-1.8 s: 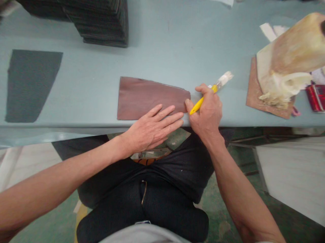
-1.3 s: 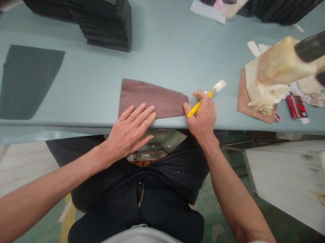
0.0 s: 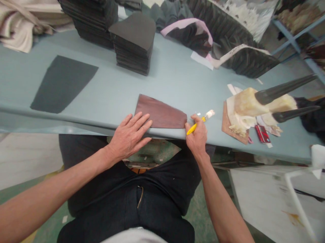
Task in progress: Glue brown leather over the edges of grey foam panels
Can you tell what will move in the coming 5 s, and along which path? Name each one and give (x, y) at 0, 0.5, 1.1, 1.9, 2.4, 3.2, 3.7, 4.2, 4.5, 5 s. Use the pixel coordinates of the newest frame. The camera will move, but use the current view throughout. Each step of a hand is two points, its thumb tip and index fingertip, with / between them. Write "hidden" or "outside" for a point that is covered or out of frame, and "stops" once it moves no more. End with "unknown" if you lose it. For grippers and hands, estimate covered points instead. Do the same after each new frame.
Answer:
yellow-handled glue brush: (201, 122) (179, 116) (178, 114) (179, 114) (178, 114) hidden hidden hidden (193, 110) (186, 105)
left hand: (149, 138)/(152, 122) (149, 130)/(149, 121) (150, 127)/(148, 120) (158, 114)/(158, 99) (150, 99)/(146, 85) (152, 118)/(149, 103) (143, 121)/(146, 105) (149, 119)/(147, 102) (149, 116)/(147, 102) (149, 110)/(150, 102)
right hand: (187, 124)/(191, 117) (169, 120)/(166, 115) (165, 120)/(168, 111) stops

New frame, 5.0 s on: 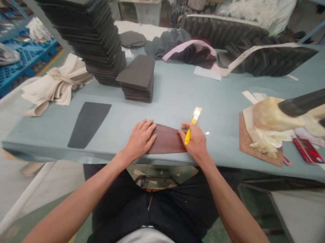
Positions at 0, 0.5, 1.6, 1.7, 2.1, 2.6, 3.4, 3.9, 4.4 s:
brown leather-faced foam panel: (167, 140) (160, 147) (161, 150) (162, 149) (156, 136) (145, 45) (138, 66) (138, 70) (138, 67)
yellow-handled glue brush: (192, 126) (188, 133) (187, 135) (188, 136) (200, 134) stops
left hand: (155, 136)/(156, 126) (144, 146)/(147, 138) (155, 149)/(153, 151) (155, 147)/(155, 149) (143, 134)/(149, 139) (136, 38)/(138, 50) (123, 74)/(132, 68) (120, 80)/(134, 75) (122, 71)/(131, 64)
right hand: (180, 131)/(180, 126) (175, 139)/(176, 135) (173, 142)/(176, 138) (174, 142)/(177, 137) (187, 135)/(189, 130) (189, 134)/(189, 130) (186, 135)/(187, 132) stops

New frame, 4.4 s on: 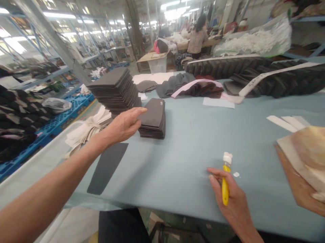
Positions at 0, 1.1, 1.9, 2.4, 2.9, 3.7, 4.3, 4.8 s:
yellow-handled glue brush: (226, 178) outside (306, 228) (307, 227) (304, 225) outside outside outside
left hand: (140, 120)/(148, 112) (212, 225)/(219, 196) (223, 228)/(237, 201) (210, 203)/(210, 169) outside (214, 200)/(221, 183) stops
right hand: (210, 178)/(210, 172) (278, 233)/(283, 233) (270, 217)/(275, 218) (266, 216)/(273, 217) (260, 213)/(268, 215) outside outside outside

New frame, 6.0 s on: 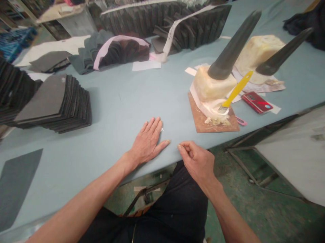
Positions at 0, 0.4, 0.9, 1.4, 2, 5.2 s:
left hand: (170, 142)/(162, 123) (178, 123)/(168, 109) (179, 115)/(173, 103) (176, 111)/(172, 99) (169, 156)/(159, 134) unknown

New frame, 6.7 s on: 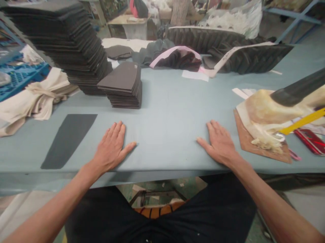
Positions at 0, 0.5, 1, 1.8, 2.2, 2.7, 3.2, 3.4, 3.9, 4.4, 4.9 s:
left hand: (137, 145)/(127, 127) (137, 183)/(144, 159) (170, 187)/(170, 154) (183, 144)/(181, 126) (162, 173)/(172, 146) (181, 107)/(175, 98) (193, 214)/(194, 176) (172, 209)/(182, 189) (174, 191)/(175, 159) (142, 174)/(149, 161) (131, 145)/(128, 131)
right hand: (197, 139)/(207, 126) (186, 187)/(186, 152) (169, 112)/(178, 102) (201, 138)/(206, 122) (171, 106)/(181, 96) (157, 194)/(155, 172) (177, 123)/(185, 111) (148, 166)/(153, 140) (203, 123)/(210, 111) (181, 134)/(187, 118) (199, 125)/(210, 115)

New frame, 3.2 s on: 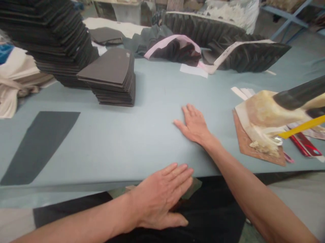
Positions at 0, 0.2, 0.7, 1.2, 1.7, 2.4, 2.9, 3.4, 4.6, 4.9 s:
left hand: (192, 228)/(192, 183) (172, 233)/(182, 203) (170, 201)/(172, 164) (135, 187)/(142, 171) (121, 151)/(118, 133) (164, 174)/(161, 148) (150, 230)/(160, 217) (136, 176)/(130, 150) (112, 216)/(120, 204) (115, 214)/(123, 202)
right hand: (174, 122)/(182, 109) (141, 173)/(147, 142) (203, 124)/(210, 110) (177, 135)/(184, 117) (197, 125)/(208, 114) (204, 149)/(213, 133) (149, 183)/(154, 157) (122, 236)/(117, 222) (138, 204)/(136, 200) (135, 180)/(133, 183)

